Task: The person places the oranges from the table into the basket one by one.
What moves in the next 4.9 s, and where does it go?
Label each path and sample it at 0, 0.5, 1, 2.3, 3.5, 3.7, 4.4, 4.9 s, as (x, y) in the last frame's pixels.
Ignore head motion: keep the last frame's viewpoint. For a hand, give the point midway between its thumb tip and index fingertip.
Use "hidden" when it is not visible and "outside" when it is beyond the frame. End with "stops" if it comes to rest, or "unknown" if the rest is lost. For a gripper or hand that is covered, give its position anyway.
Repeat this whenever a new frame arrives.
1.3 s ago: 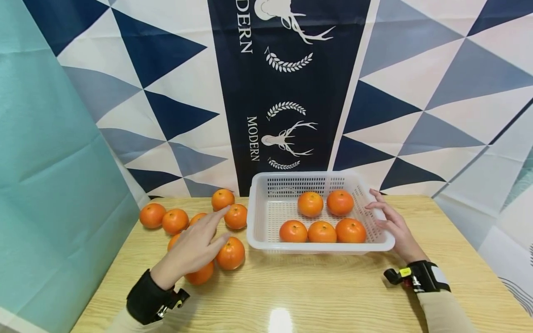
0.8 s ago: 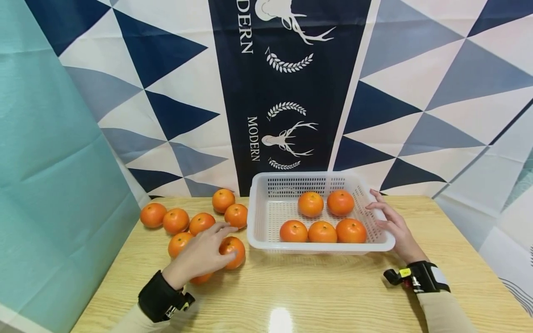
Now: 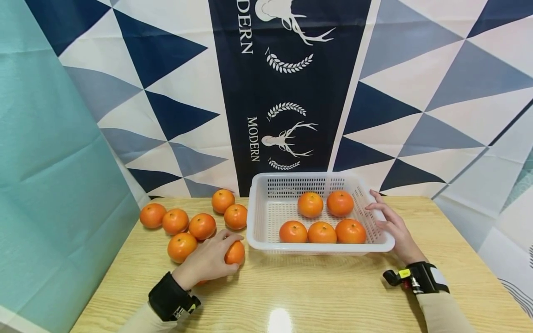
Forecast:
orange: (231, 253) (232, 246) (230, 238) (271, 212) (283, 189) (284, 193) (286, 202) (285, 203)
left hand: (249, 253) (248, 247) (247, 240) (288, 214) (300, 190) (301, 193) (303, 202) (303, 204)

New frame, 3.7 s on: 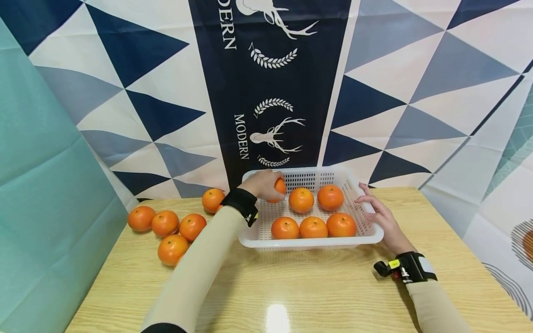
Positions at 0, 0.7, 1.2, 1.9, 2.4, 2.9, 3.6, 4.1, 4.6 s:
orange: (275, 190) (277, 199) stops
left hand: (292, 189) (295, 198) (294, 201) (294, 192) (295, 187) (294, 187) (285, 193) (254, 188) (239, 194)

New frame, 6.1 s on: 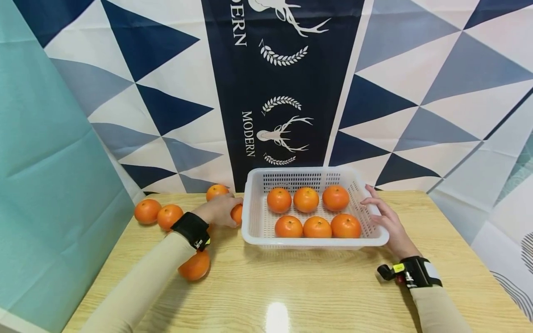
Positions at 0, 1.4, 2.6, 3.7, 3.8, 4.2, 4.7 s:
orange: (235, 215) (235, 188) (273, 201) (271, 211) stops
left hand: (250, 215) (249, 188) (288, 204) (285, 216) stops

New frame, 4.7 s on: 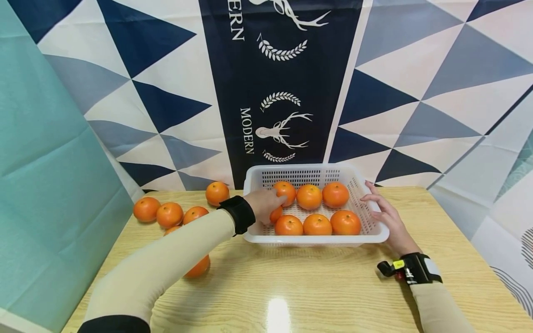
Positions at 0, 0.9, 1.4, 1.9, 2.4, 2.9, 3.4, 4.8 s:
left hand: (285, 216) (286, 212) (284, 203) (276, 192) (253, 175) (236, 176) (235, 186) (234, 197)

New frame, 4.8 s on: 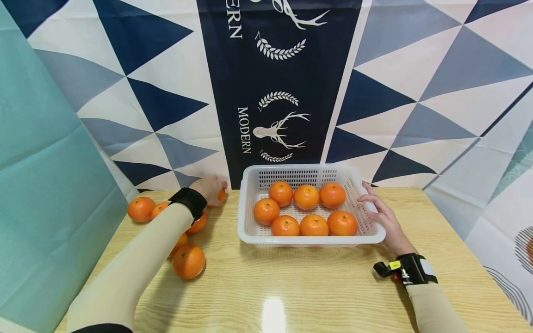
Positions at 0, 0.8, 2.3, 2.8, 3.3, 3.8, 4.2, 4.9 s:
orange: (215, 193) (211, 188) (248, 177) (268, 195) (282, 199) (296, 202) stops
left hand: (231, 196) (227, 190) (265, 178) (283, 196) (297, 201) (312, 209) stops

